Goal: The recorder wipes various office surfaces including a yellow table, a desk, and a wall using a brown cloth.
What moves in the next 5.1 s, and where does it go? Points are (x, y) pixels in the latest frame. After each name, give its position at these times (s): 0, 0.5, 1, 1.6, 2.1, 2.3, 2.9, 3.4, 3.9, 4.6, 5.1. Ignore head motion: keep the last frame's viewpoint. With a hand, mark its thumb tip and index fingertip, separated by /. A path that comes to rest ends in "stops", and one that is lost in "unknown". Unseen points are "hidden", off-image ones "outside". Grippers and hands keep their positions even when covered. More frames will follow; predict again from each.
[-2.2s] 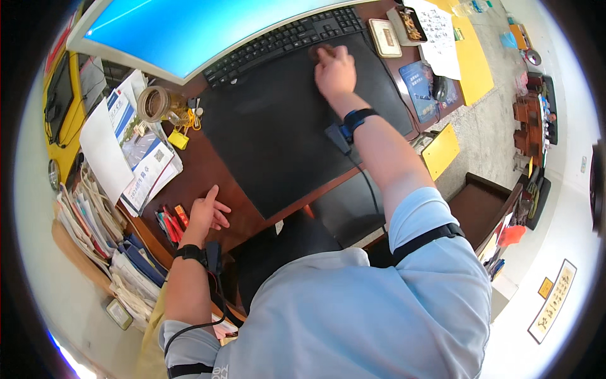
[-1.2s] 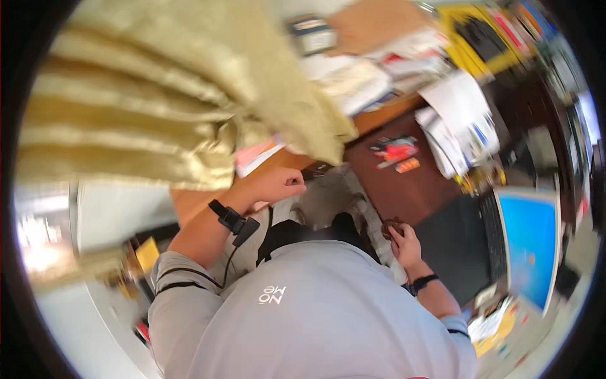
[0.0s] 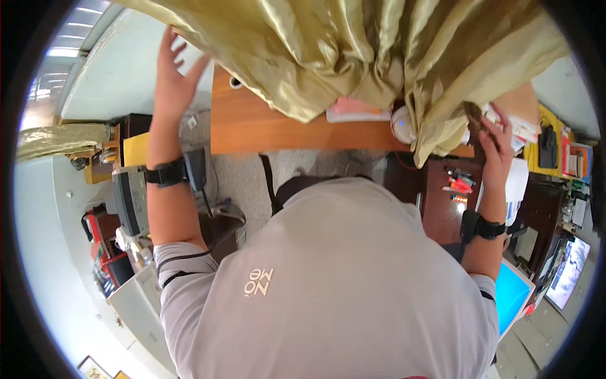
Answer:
brown cloth: (476, 121) (458, 140) (419, 142) (278, 104) (195, 65) (266, 6) (520, 71) (511, 49) (495, 41) (412, 14) (489, 33)
gold satin curtain: (369, 57) (360, 81) (360, 74) (360, 74) (360, 74) outside (542, 114) (556, 141) (540, 47) stops
left hand: (207, 55)/(172, 27) (198, 35)/(167, 21) (185, 63)/(173, 43) (140, 127)/(141, 120) (146, 149)/(146, 144) (150, 144)/(150, 139) (156, 127)/(158, 122) (147, 154)/(148, 151) (166, 167)/(166, 164) (158, 159)/(159, 157) (158, 171)/(159, 168)
right hand: (483, 135)/(483, 119) (473, 154)/(467, 138) (433, 150)/(425, 136) (288, 100)/(273, 68) (186, 59)/(201, 25) outside (533, 66)/(536, 69) (515, 44)/(526, 51) (496, 41)/(505, 45) (409, 16)/(420, 14) (489, 30)/(496, 32)

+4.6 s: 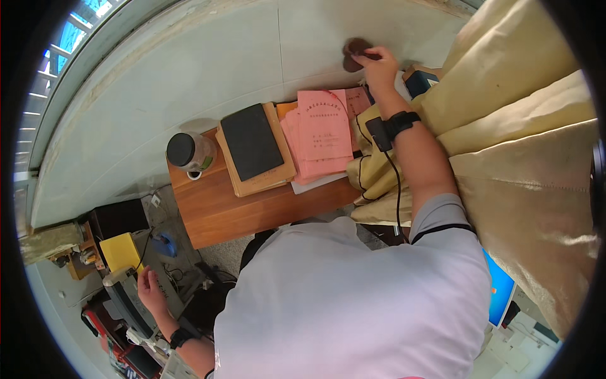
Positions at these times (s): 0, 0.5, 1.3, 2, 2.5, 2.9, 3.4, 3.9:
brown cloth: (356, 54) (435, 46) (416, 29) (431, 44) (405, 41) (401, 42) (379, 43) (387, 44)
left hand: (149, 272)/(148, 267) (152, 281)/(151, 277) (157, 277)/(155, 273) (159, 284)/(158, 280) (153, 275)/(152, 270) (153, 271)/(153, 267) (155, 273)/(154, 269) (159, 277)/(159, 274)
right hand: (354, 58)/(364, 52) (434, 44)/(442, 43) (412, 35)/(422, 26) (428, 43)/(439, 37) (394, 45)/(406, 31) (392, 48)/(405, 34) (379, 52)/(386, 35) (388, 48)/(399, 34)

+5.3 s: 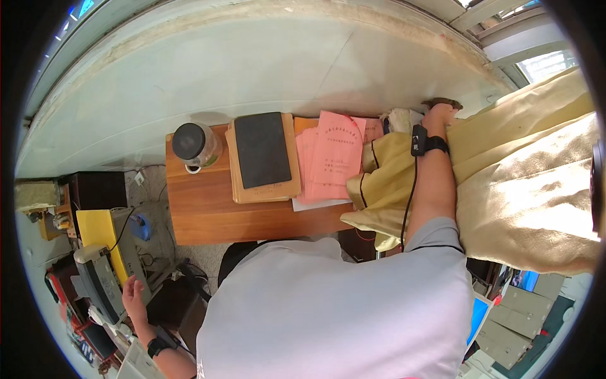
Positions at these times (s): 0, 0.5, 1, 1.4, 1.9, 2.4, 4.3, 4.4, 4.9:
brown cloth: (441, 102) (417, 102) (361, 114) (357, 77) (350, 82) (380, 96) (256, 71) (197, 82) (276, 64)
left hand: (135, 282)/(134, 277) (138, 279)/(137, 276) (141, 294)/(140, 289) (140, 275)/(140, 271) (159, 300)/(160, 298) (176, 320)/(178, 318) (71, 136)/(64, 144) stops
right hand: (457, 101)/(457, 99) (424, 100)/(420, 98) (362, 123)/(361, 118) (342, 82)/(369, 77) (330, 88)/(361, 82) (363, 93)/(388, 99) (240, 89)/(257, 68) (185, 96)/(195, 78) (258, 75)/(284, 58)

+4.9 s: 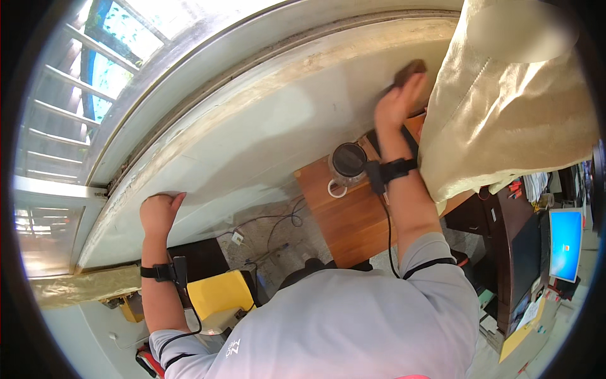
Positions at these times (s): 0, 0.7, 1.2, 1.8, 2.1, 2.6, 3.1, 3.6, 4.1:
brown cloth: (408, 75) (338, 90) (327, 91) (389, 95) (260, 155) (355, 107) (242, 147) (366, 115) (364, 120)
right hand: (396, 86)/(413, 68) (338, 99)/(344, 86) (324, 104)/(337, 85) (378, 106)/(398, 94) (268, 155)/(274, 151) (342, 116)/(365, 100) (250, 157)/(235, 149) (361, 113)/(367, 112) (357, 125)/(370, 122)

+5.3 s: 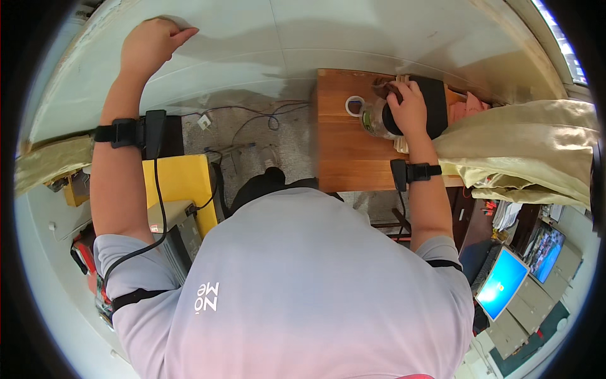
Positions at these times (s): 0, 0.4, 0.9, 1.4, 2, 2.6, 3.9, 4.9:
brown cloth: (384, 88) (392, 95) (392, 95) (392, 94) (393, 93) (370, 81) (329, 59) (354, 66)
clear jar with black lid: (383, 118) (387, 127) (385, 127) (386, 126) (386, 126) (393, 128) stops
right hand: (391, 93)/(392, 82) (398, 102)/(400, 92) (397, 103)/(400, 91) (399, 102)/(401, 92) (400, 102)/(402, 91) (377, 83)/(375, 75) (341, 61)/(343, 58) (338, 62)/(344, 65)

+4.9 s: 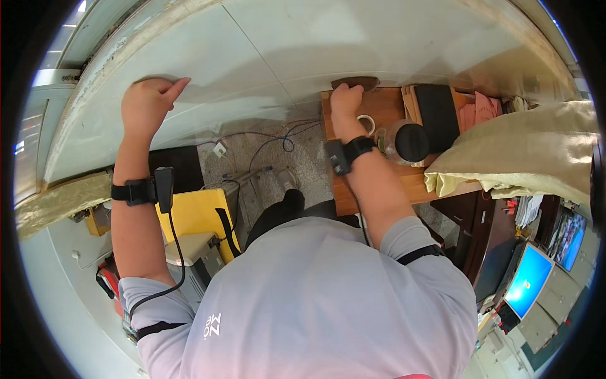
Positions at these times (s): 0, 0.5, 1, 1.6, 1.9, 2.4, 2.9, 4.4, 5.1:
brown cloth: (355, 83) (291, 71) (319, 65) (395, 82) (335, 70) (383, 85) (384, 71) (305, 8) (140, 71)
left hand: (186, 80)/(169, 99) (185, 80)/(169, 98) (185, 81)/(168, 98) (183, 82)/(168, 98) (180, 83)/(166, 100) (177, 85)/(165, 99) (176, 85)/(165, 100) (228, 97)/(218, 104) (152, 128)/(140, 123)
right hand: (338, 82)/(345, 84) (274, 98)/(299, 72) (293, 76)/(315, 71) (415, 81)/(399, 72) (336, 72)/(334, 67) (403, 86)/(389, 77) (377, 68)/(381, 65) (290, 38)/outside (149, 106)/(132, 79)

